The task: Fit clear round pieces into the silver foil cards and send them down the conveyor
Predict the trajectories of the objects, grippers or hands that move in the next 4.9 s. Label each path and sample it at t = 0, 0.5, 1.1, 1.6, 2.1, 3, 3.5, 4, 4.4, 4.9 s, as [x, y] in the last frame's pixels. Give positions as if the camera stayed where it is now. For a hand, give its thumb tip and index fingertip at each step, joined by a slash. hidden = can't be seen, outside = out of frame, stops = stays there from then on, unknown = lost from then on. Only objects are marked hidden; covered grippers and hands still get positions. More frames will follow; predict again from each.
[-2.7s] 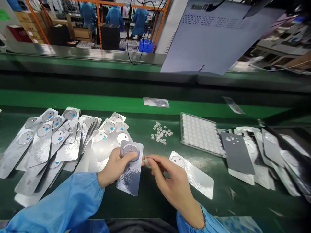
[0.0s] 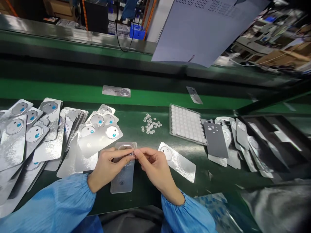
silver foil card: [123, 170] [125, 167] [121, 168] [122, 168] [121, 170] [124, 168] [130, 95] [124, 74] stops
silver foil card with blue dot: [100, 140] [100, 140] [100, 140] [100, 140] [100, 140] [100, 140] [100, 140] [100, 140] [102, 116] [105, 144]
left hand: [133, 156]/[135, 150] [135, 158]/[134, 151] [132, 156]/[134, 153] [132, 158]/[136, 155] [134, 159]/[135, 151] [132, 154]/[122, 132] [105, 126]/[102, 111] [108, 117]/[103, 107] [102, 90]/[92, 82] [117, 130]/[115, 131]
right hand: [135, 150]/[133, 158] [134, 153]/[133, 161] [134, 153]/[132, 160] [135, 156]/[137, 166] [133, 156]/[133, 162] [131, 152]/[136, 155] [130, 94]/[137, 105] [133, 143]/[131, 150] [107, 124]/[108, 127] [127, 139]/[121, 138]

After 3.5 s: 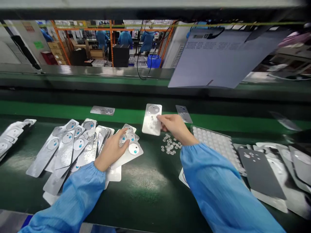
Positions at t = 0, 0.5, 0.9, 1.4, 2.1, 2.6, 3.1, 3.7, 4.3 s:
silver foil card: [153, 119] [149, 105] stops
silver foil card with blue dot: [125, 155] [125, 155] [130, 133] [133, 157] [139, 166] [139, 168] [143, 172] [146, 174] [147, 174]
left hand: [131, 142]/[128, 129] [132, 134]/[128, 126] [131, 115]/[123, 108] [142, 146]/[139, 147] [140, 149]/[140, 159] [140, 150]/[143, 157] [143, 150]/[146, 158] [147, 154]/[144, 167] [148, 155]/[147, 167]
right hand: [152, 117]/[158, 126] [155, 160]/[153, 167] [133, 141]/[133, 143] [150, 155]/[145, 153] [151, 158]/[145, 152] [151, 157]/[147, 157] [158, 160]/[155, 162] [151, 167]/[148, 162] [163, 161]/[158, 164]

